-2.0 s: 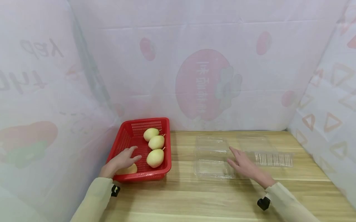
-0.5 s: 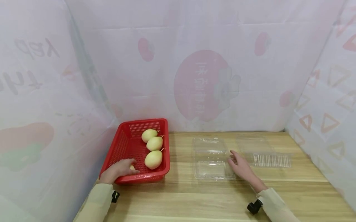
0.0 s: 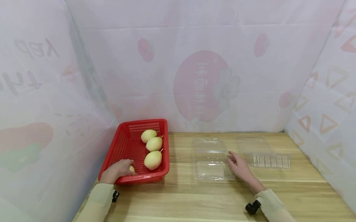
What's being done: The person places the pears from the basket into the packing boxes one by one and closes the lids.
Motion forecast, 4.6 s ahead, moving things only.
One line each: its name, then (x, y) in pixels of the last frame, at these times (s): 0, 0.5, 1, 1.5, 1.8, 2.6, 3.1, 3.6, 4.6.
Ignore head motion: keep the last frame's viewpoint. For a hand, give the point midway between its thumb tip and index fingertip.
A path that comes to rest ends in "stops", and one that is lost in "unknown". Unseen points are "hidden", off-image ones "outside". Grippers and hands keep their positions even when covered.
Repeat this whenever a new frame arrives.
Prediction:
yellow pear: (126, 170) (127, 169) (128, 166) (131, 164) (133, 163) (144, 157) (150, 155) (156, 153) (171, 149)
left hand: (131, 171) (132, 170) (132, 164) (135, 158) (137, 156) (148, 149) (154, 147) (161, 146) (175, 142)

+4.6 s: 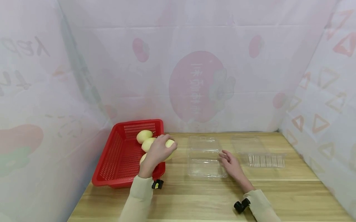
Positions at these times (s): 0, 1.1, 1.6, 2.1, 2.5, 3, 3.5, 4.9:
yellow pear: (166, 150) (189, 150) (199, 153) (205, 156) (209, 158) (210, 159) (213, 161) (213, 165)
left hand: (171, 143) (193, 144) (201, 147) (206, 149) (209, 150) (211, 151) (213, 151) (208, 153)

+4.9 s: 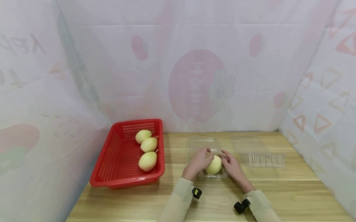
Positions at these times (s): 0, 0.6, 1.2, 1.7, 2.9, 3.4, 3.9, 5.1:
left hand: (207, 153) (197, 145) (188, 143) (175, 140) (155, 143) (152, 145) (152, 149) (149, 154)

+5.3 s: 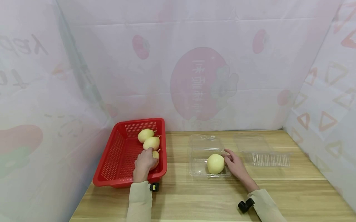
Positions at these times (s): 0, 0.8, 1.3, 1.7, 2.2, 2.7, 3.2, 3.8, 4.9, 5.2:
yellow pear: (151, 160) (150, 161) (150, 160) (150, 157) (150, 153) (154, 155) (157, 153) (161, 151) (181, 152) (186, 154)
left hand: (151, 154) (151, 157) (152, 155) (151, 151) (151, 146) (154, 146) (156, 143) (161, 142) (182, 146) (186, 146)

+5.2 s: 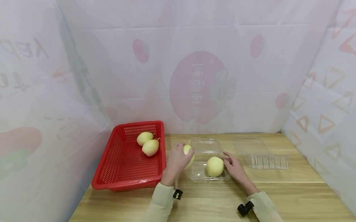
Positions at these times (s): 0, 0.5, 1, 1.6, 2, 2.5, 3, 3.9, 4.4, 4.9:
yellow pear: (185, 156) (192, 158) (195, 159) (198, 163) (199, 165) (200, 166) stops
left hand: (185, 148) (192, 150) (195, 152) (198, 154) (200, 156) (200, 158) (199, 160) (196, 153) (188, 149) (183, 150)

